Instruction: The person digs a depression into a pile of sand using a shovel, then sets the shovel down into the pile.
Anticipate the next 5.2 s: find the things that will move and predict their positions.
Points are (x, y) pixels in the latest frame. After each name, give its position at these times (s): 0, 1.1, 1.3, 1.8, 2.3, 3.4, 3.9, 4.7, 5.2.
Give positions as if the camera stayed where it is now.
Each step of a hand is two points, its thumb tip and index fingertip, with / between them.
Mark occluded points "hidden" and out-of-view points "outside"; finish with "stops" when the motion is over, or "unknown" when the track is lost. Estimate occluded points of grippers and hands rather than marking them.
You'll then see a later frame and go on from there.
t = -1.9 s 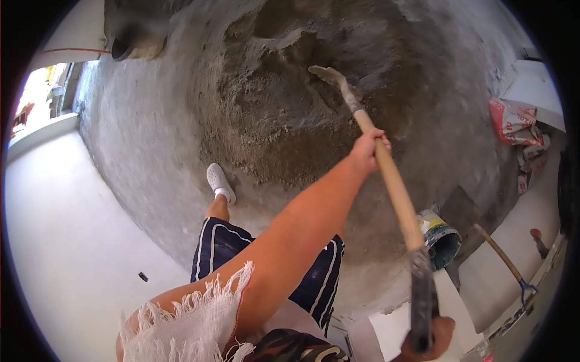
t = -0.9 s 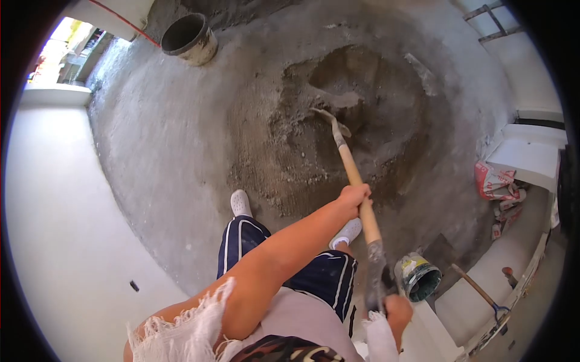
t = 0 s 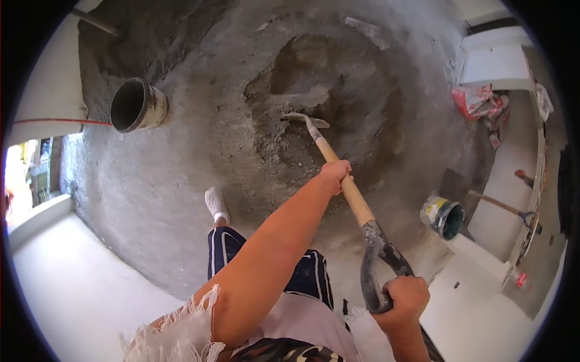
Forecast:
wooden shovel with black D-grip: (333, 161) (357, 227) (360, 214) (305, 182) (279, 170) (268, 74) (253, 127) (265, 129) (256, 100)
left hand: (349, 168)/(345, 169) (365, 223)/(364, 228) (367, 217)/(363, 220) (312, 189)/(309, 191) (283, 174)/(280, 177) (271, 102)/(268, 102) (250, 145)/(246, 144) (267, 143)/(264, 143) (255, 116)/(251, 116)
right hand: (375, 299)/(387, 296) outside (365, 355)/(359, 356) (329, 312)/(321, 316) (257, 317)/(262, 320) (163, 144)/(169, 144) (159, 233)/(166, 238) (204, 242)/(201, 242) (163, 227)/(157, 237)

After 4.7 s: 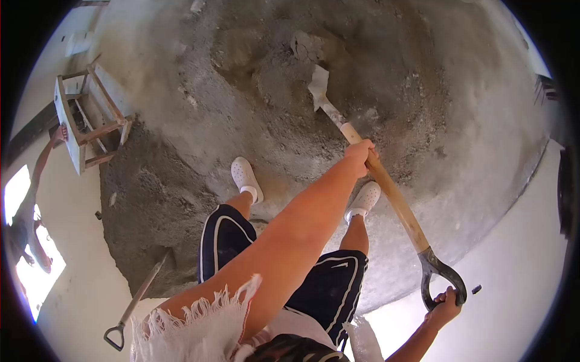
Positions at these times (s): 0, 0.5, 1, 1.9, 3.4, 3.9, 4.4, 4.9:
wooden shovel with black D-grip: (357, 143) (337, 163) (402, 205) (311, 71) (463, 240) (515, 136) (469, 104) (488, 136)
left hand: (372, 144)/(371, 147) (346, 159)/(343, 164) (408, 215)/(404, 215) (321, 83)/(318, 87) (457, 222)/(441, 213) (514, 129)/(512, 132) (470, 100)/(467, 102) (483, 124)/(484, 128)
right hand: (451, 288)/(449, 290) (429, 344)/(428, 347) (411, 356)/(406, 358) (370, 287)/(379, 290) (466, 361)/outside unknown

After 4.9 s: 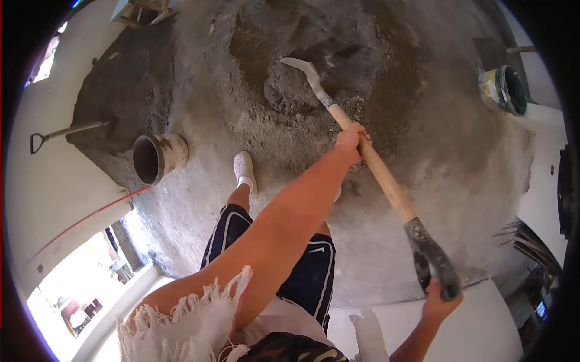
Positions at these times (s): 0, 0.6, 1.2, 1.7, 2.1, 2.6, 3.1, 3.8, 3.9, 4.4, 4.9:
wooden shovel with black D-grip: (345, 122) (330, 146) (442, 138) (495, 77) (481, 10) outside outside outside hidden hidden outside
left hand: (363, 129)/(362, 132) (354, 148)/(349, 152) (435, 138)/(430, 141) (483, 88)/(477, 93) (481, 20)/(474, 26) outside outside outside outside unknown
right hand: (435, 280)/(443, 275) (408, 343)/(409, 345) (523, 265)/(525, 265) unknown

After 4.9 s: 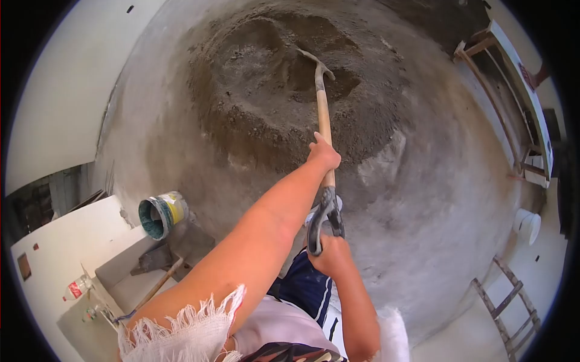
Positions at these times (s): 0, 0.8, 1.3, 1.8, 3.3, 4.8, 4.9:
wooden shovel with black D-grip: (324, 122) (352, 149) (318, 90) (349, 148) (416, 53) (370, 27) (367, 29)
left hand: (331, 158)/(311, 134) (374, 166)/(365, 167) (334, 125)/(312, 103) (375, 187)/(345, 167) (423, 57)/(424, 59) (381, 35)/(370, 38) (381, 39)/(369, 42)
right hand: (312, 248)/(318, 246) (401, 314)/(405, 315) (343, 217)/(344, 214) (400, 302)/(402, 295) (516, 68)/(518, 70) (464, 81)/(465, 85) (464, 82)/(465, 86)

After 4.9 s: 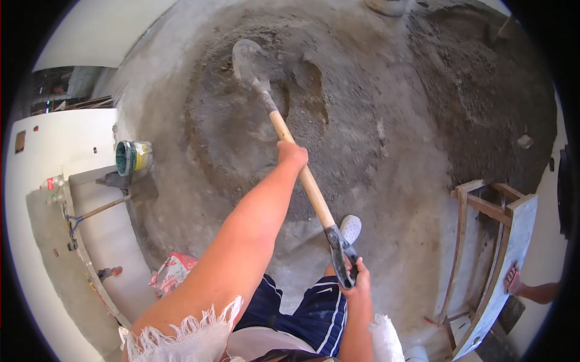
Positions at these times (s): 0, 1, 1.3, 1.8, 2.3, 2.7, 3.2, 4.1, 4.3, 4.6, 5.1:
wooden shovel with black D-grip: (285, 136) (272, 202) (281, 227) (236, 203) (74, 216) (66, 207) (66, 217) (78, 212) (83, 205) (87, 190) (40, 245)
left hand: (302, 151)/(287, 148) (311, 228)/(299, 224) (318, 269)/(307, 261) (268, 219)/(264, 221) (189, 291)/(193, 293) (159, 260)/(162, 259) (167, 302)/(169, 302) (128, 277)/(131, 275) (127, 278)/(130, 277) (129, 287)/(136, 291) (132, 280)/(137, 284)
right hand: (362, 257)/(354, 263) (329, 351)/(328, 350) outside (287, 333)/(289, 329) (60, 202)/(60, 192) (56, 199)/(55, 188) (46, 200)/(47, 188) (49, 195)/(50, 184) (52, 186)/(51, 175) (55, 168)/(56, 158) (27, 233)/(25, 229)

